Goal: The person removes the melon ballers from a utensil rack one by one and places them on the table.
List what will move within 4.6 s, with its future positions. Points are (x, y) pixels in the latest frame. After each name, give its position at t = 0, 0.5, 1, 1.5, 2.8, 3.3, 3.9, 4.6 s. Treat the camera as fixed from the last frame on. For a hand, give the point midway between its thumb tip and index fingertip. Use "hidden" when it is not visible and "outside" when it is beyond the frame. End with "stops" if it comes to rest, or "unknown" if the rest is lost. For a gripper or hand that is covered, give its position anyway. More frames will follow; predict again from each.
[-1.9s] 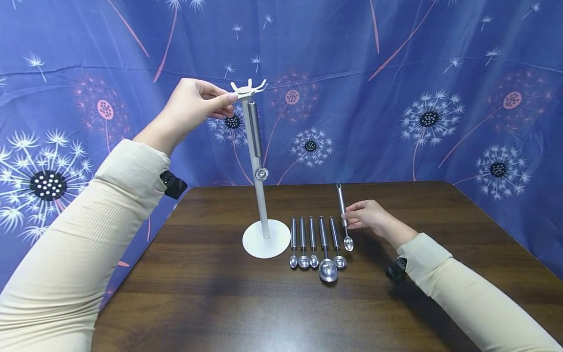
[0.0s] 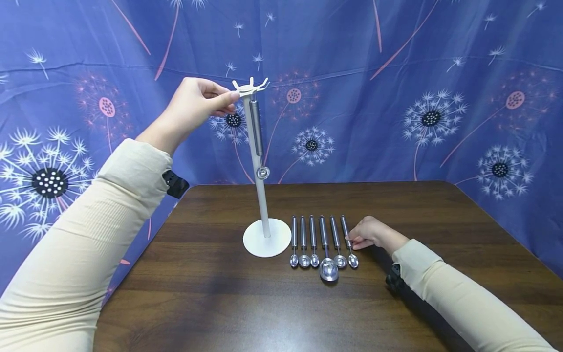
right hand: (355, 240) (353, 239) (354, 229) (348, 220) (298, 174) (282, 154) (269, 137) (262, 142)

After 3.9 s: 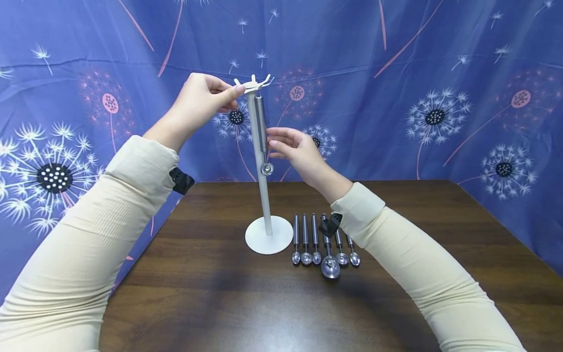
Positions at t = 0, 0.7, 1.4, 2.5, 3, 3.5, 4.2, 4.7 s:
steel melon baller with round scoop: (263, 134) (261, 138) (263, 138) (278, 143) (292, 156) (305, 166) (322, 181) (336, 191)
right hand: (273, 135) (265, 139) (268, 139) (283, 146) (298, 158) (310, 168) (328, 182) (343, 192)

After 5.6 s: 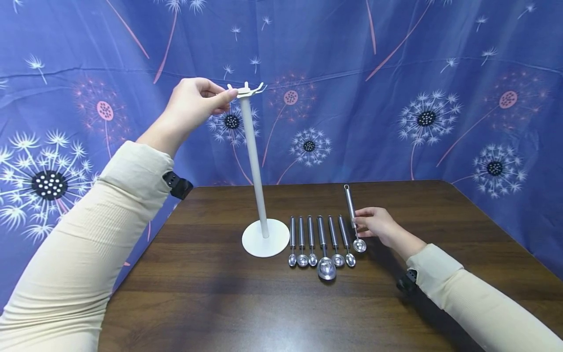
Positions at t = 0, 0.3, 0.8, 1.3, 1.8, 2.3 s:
steel melon baller with round scoop: (353, 218) (355, 227) (357, 236) stops
right hand: (360, 219) (362, 229) (364, 239) stops

